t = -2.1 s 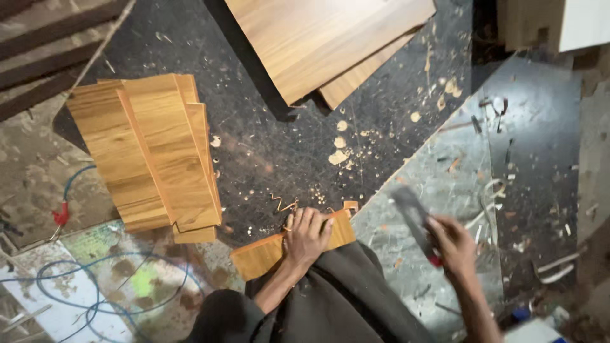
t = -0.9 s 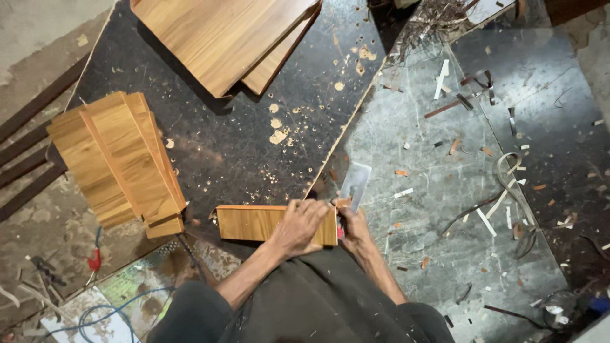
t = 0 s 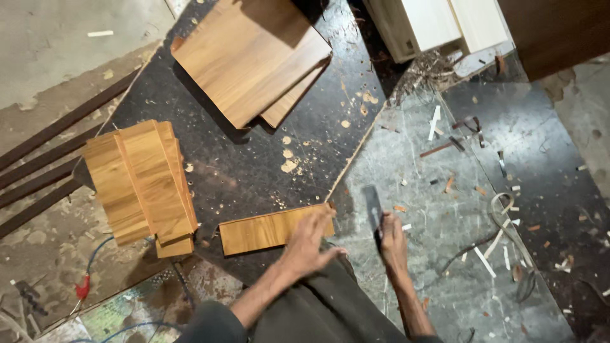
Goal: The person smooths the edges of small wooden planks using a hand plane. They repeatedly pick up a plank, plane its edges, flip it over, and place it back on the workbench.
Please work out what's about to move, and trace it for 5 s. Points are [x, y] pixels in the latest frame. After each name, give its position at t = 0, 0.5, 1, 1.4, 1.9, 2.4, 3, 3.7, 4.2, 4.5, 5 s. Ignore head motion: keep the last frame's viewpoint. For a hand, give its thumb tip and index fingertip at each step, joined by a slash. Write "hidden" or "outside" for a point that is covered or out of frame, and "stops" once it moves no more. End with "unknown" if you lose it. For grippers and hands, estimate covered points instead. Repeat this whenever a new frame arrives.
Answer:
narrow wood-grain plank: [276, 230] [279, 229] [282, 230] [284, 232] [286, 235] [265, 228] [295, 255] [301, 274] [292, 271] [289, 266] [300, 250]
metal plane blade with red end: [376, 217] [230, 282] [215, 263] [212, 257] [204, 246] [313, 215] [323, 269] [332, 308] [323, 309] [324, 295] [353, 307]
left hand: [344, 253]/[334, 211] [230, 290]/[229, 280] [211, 282]/[211, 283] [211, 271]/[207, 280] [221, 244]/[222, 250] [283, 250]/[274, 227] [263, 212]/[257, 197] [265, 240]/[274, 222] [250, 229]/[255, 229] [273, 258]/[278, 236] [322, 227]/[322, 203]
right hand: [373, 216]/[369, 216] [268, 245]/[266, 235] [232, 232]/[229, 219] [237, 238]/[234, 225] [243, 240]/[240, 227] [308, 202]/[305, 192] [320, 275]/[323, 255] [322, 310]/[331, 295] [313, 307]/[323, 292] [318, 296]/[326, 281] [345, 289]/[367, 268]

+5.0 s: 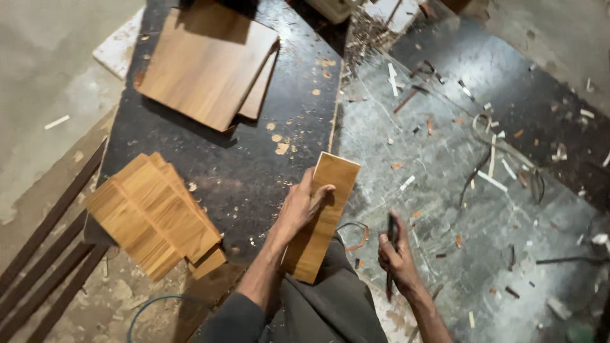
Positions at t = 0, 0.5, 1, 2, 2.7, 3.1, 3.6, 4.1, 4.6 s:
narrow wood-grain plank: [320, 217] [312, 222] [312, 237] [313, 241] [312, 239] [316, 238] [314, 242] [316, 237] [316, 230]
metal plane blade with red end: [391, 252] [375, 260] [358, 219] [352, 213] [350, 214] [349, 219] [367, 221] [350, 217] [383, 188]
left hand: [331, 187]/[322, 168] [323, 195]/[310, 176] [312, 221]/[303, 206] [315, 232]/[307, 214] [317, 228]/[308, 211] [318, 229]/[310, 212] [316, 229]/[307, 212] [317, 226]/[309, 210] [338, 236]/[319, 207]
right hand: [376, 240]/[388, 215] [379, 240]/[366, 228] [351, 221]/[338, 214] [344, 211]/[334, 210] [344, 215]/[334, 214] [343, 215]/[335, 216] [342, 210]/[341, 216] [333, 208]/[336, 213] [382, 170]/[377, 175]

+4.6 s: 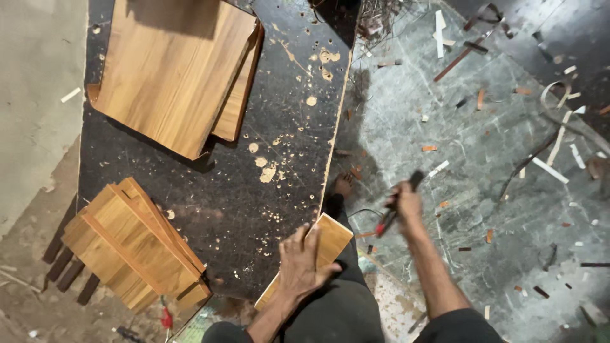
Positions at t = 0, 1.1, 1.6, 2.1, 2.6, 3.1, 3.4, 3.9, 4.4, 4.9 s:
narrow wood-grain plank: [311, 257] [292, 187] [300, 192] [304, 190] [302, 188] [299, 186] [303, 193] [306, 213] [309, 297] [296, 306]
metal plane blade with red end: [398, 204] [344, 252] [329, 187] [379, 55] [331, 184] [405, 239] [442, 285] [340, 264] [335, 292] [346, 300]
left hand: [336, 264]/[316, 230] [285, 188]/[269, 168] [292, 191]/[277, 171] [293, 189]/[278, 168] [292, 189]/[277, 166] [310, 187]/[278, 164] [307, 214]/[292, 183] [287, 253]/[271, 216] [281, 325]/[297, 325] [262, 321]/[273, 314]
right hand: [400, 181]/[394, 187] [313, 225]/[333, 206] [292, 155]/[311, 126] [334, 87]/[340, 84] [313, 191]/[314, 185] [396, 266]/[399, 258] [448, 282]/[450, 274] [342, 260]/[336, 237] [335, 294]/[317, 274] [333, 300]/[328, 284]

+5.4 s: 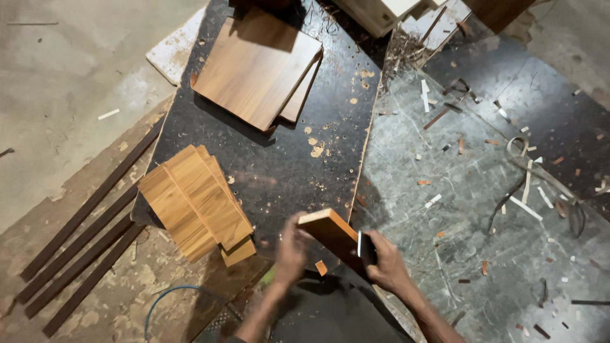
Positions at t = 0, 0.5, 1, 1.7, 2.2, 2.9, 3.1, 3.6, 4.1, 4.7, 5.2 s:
narrow wood-grain plank: [338, 243] [343, 192] [345, 197] [346, 203] [343, 201] [336, 193] [336, 189] [306, 209] [270, 235] [213, 198] [203, 196]
metal plane blade with red end: [369, 249] [398, 250] [379, 245] [398, 71] [371, 189] [378, 258] [425, 228] [409, 242] [290, 218] [281, 212] [356, 201]
left hand: [307, 233]/[305, 215] [343, 169]/[319, 148] [335, 180]/[322, 163] [335, 187]/[322, 170] [333, 187]/[319, 172] [328, 175]/[313, 159] [342, 177]/[309, 164] [300, 224]/[285, 205] [200, 224]/[190, 205] [183, 199]/[165, 196] [242, 79]/[232, 85]
right hand: [363, 251]/[366, 233] [367, 243]/[388, 217] [354, 226]/[369, 207] [396, 104]/[395, 106] [358, 190]/[358, 185] [376, 265]/[373, 253] [430, 253]/[432, 248] [404, 215]/[399, 209] [283, 225]/[259, 204] [280, 216]/[267, 193] [385, 220]/[384, 198]

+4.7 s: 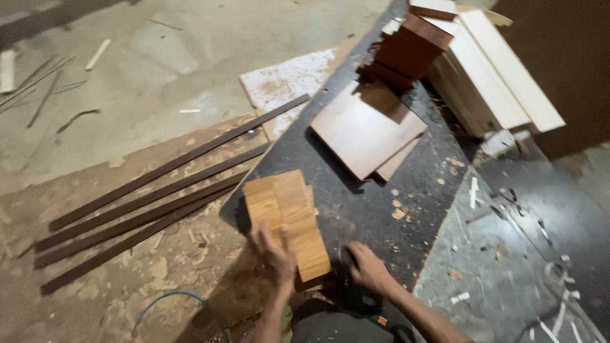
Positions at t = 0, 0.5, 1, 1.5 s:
metal plane blade with red end: [350, 261] [421, 277] [491, 292] [408, 337]
wide wood-grain panel: [368, 129] [374, 127] [425, 191] [406, 263]
left hand: [286, 220]/[264, 210] [356, 134]/[341, 135] [366, 186]/[353, 188] [416, 238]/[414, 226]
right hand: [348, 265]/[342, 239] [438, 305]/[439, 282] [479, 287]/[483, 275] [413, 336]/[412, 315]

